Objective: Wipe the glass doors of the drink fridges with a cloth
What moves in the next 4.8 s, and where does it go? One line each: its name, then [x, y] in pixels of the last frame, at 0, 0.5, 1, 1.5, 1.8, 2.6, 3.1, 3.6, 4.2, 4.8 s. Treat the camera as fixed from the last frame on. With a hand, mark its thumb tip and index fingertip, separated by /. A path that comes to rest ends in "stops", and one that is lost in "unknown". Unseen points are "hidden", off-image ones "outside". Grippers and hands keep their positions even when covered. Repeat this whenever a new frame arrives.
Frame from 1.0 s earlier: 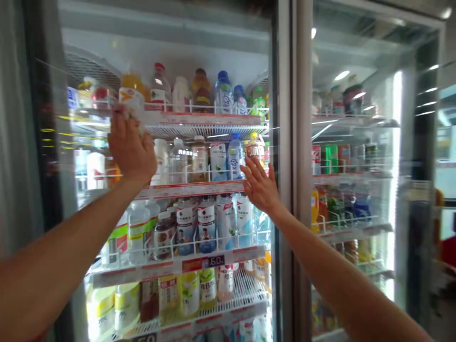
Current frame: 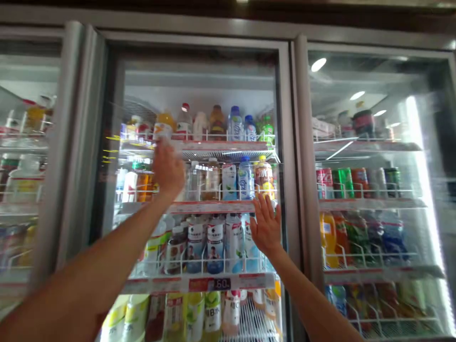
small crumpled beige cloth: [165, 141] [151, 128] [169, 126] [175, 152] [121, 166] [214, 233] [202, 221] [243, 207] [279, 251] [269, 334]
left hand: [185, 164]/[180, 147] [182, 138]/[173, 127] [187, 148]/[184, 132] [180, 174]/[178, 155] [148, 176]/[139, 157] [194, 245]/[203, 231] [195, 235]/[203, 220] [238, 229]/[248, 215] [261, 266]/[280, 257] [257, 339]/outside
right hand: [252, 217]/[254, 198] [252, 217]/[253, 199] [253, 218]/[253, 201] [254, 218]/[253, 201] [253, 218]/[253, 199] [252, 223]/[257, 205] [250, 230]/[251, 212] [270, 256]/[267, 236] [303, 292]/[300, 266] outside/[294, 308]

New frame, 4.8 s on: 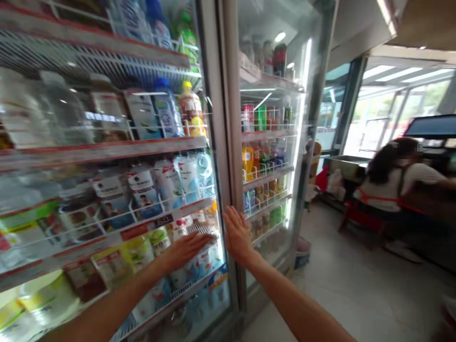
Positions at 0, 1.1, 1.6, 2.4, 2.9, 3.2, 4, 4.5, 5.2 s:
small crumpled beige cloth: [208, 235] [142, 203] [154, 183] [177, 147] [97, 172] outside [188, 197] [127, 226] [176, 174]
left hand: [200, 242]/[216, 236] [142, 240]/[160, 228] unknown
right hand: [232, 230]/[224, 212] [214, 234]/[207, 214] [213, 231]/[206, 214] [179, 176]/[177, 153] [107, 214]/[70, 198] [25, 322]/outside [180, 208]/[182, 190] [156, 231]/[131, 221] [170, 204]/[163, 186]

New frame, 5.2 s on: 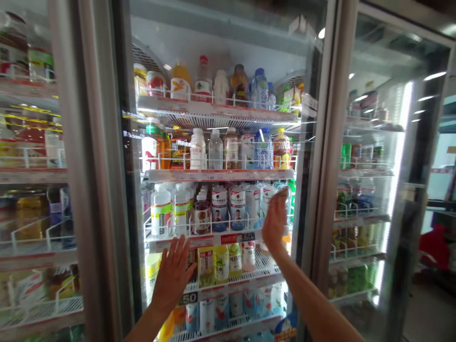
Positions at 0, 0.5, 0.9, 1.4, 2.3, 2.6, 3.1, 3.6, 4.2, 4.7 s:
small crumpled beige cloth: [281, 196] [260, 197] [257, 186] [167, 229] [212, 266] [270, 189] [302, 203] [234, 222] [264, 195] [284, 199]
left hand: [194, 262]/[190, 242] [195, 262]/[191, 242] [190, 264]/[190, 244] [142, 285]/[140, 261] [176, 268]/[178, 247] [193, 260]/[194, 241] [197, 259]/[196, 241] [198, 260]/[195, 241] [186, 253]/[186, 235] [185, 244]/[178, 225]
right hand: [270, 219]/[273, 203] [264, 221]/[261, 204] [256, 212]/[255, 196] [189, 240]/[171, 228] [224, 264]/[207, 254] [264, 215]/[264, 199] [290, 223]/[296, 209] [254, 233]/[244, 219] [257, 223]/[254, 207] [263, 220]/[267, 204]

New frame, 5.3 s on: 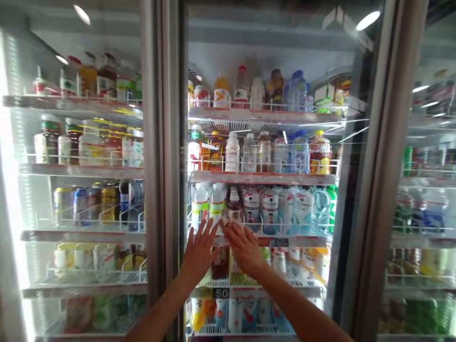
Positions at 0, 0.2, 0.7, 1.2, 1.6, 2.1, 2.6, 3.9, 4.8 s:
small crumpled beige cloth: [227, 225] [268, 174] [201, 180] [242, 196] [302, 195] [319, 214] [270, 212] [239, 192] [195, 180]
left hand: [218, 247]/[217, 226] [199, 254]/[197, 234] [174, 262]/[169, 240] [205, 255]/[204, 234] [240, 241]/[239, 221] unknown
right hand: [245, 235]/[234, 220] [250, 204]/[249, 186] [205, 214]/[193, 197] [243, 232]/[233, 217] [291, 228]/[288, 210] [314, 236]/[312, 219] [290, 226]/[282, 209] [260, 205]/[249, 190] [207, 198]/[191, 185]

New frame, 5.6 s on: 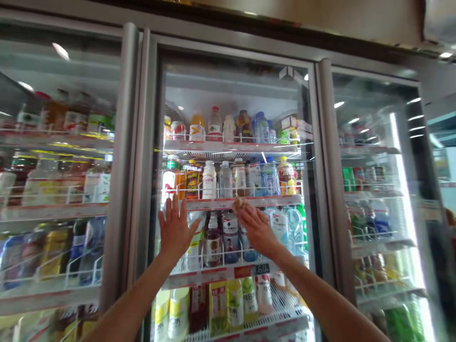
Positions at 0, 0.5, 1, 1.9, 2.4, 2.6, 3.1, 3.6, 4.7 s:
small crumpled beige cloth: [239, 206] [235, 188] [232, 175] [269, 190] [292, 208] [244, 224] [208, 274] [219, 280] [227, 252]
left hand: [199, 217]/[186, 197] [197, 219]/[186, 199] [185, 224]/[178, 202] [199, 225]/[195, 204] [206, 256]/[204, 233] [205, 264]/[203, 241] [196, 293]/[195, 267] [186, 303]/[187, 278] [195, 318]/[198, 287]
right hand: [262, 219]/[251, 204] [251, 203]/[239, 190] [232, 196]/[222, 183] [269, 215]/[261, 200] [275, 232]/[273, 216] [251, 250]/[246, 233] [232, 279]/[219, 264] [235, 294]/[222, 278] [227, 279]/[229, 259]

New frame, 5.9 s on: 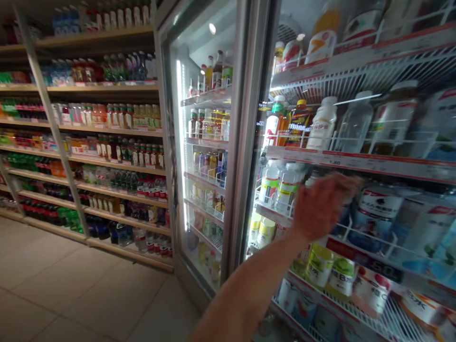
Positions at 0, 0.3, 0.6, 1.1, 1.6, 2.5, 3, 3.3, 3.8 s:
small crumpled beige cloth: [343, 187] [268, 159] [367, 203] [279, 178] [267, 168] [288, 124] [346, 118] [398, 113] [444, 70]
left hand: [334, 211]/[337, 192] [297, 182]/[295, 162] [338, 217]/[363, 210] [285, 198]/[287, 183] [283, 190]/[280, 174] [311, 152]/[317, 131] unknown

